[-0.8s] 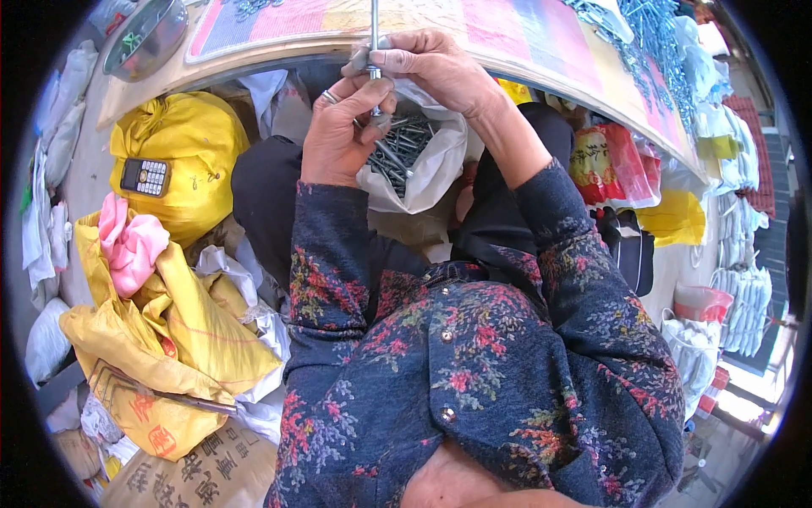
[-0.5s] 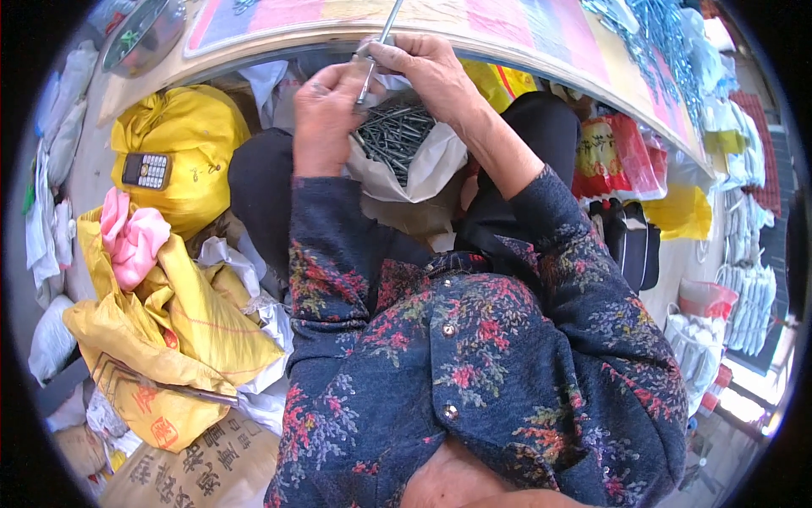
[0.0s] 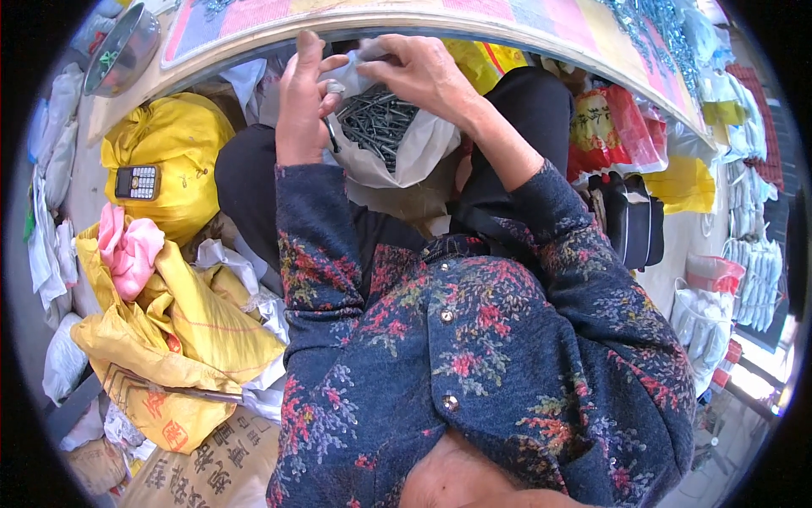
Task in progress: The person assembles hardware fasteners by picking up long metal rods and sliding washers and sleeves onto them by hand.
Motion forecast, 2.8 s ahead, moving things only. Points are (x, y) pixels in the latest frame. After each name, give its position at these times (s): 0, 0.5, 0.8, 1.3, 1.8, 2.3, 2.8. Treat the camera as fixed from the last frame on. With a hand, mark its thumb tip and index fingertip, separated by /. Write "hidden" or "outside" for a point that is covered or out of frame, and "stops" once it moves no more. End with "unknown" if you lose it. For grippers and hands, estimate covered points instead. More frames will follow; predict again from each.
long metal bolt rod: (386, 35) (417, 40) (426, 49) (423, 46) (417, 37) (373, 38) (292, 41)
short metal sleeve: hidden hidden hidden hidden outside (380, 7) (312, 84)
left hand: (299, 37)/(327, 44) (406, 60)/(424, 80) (412, 69)/(421, 90) (414, 65)/(424, 86) (417, 58)/(429, 72) (373, 50)/(385, 64) (296, 59)/(316, 51)
right hand: (361, 74)/(367, 58) (430, 4)/(428, 9) outside outside outside outside/(375, 3) outside

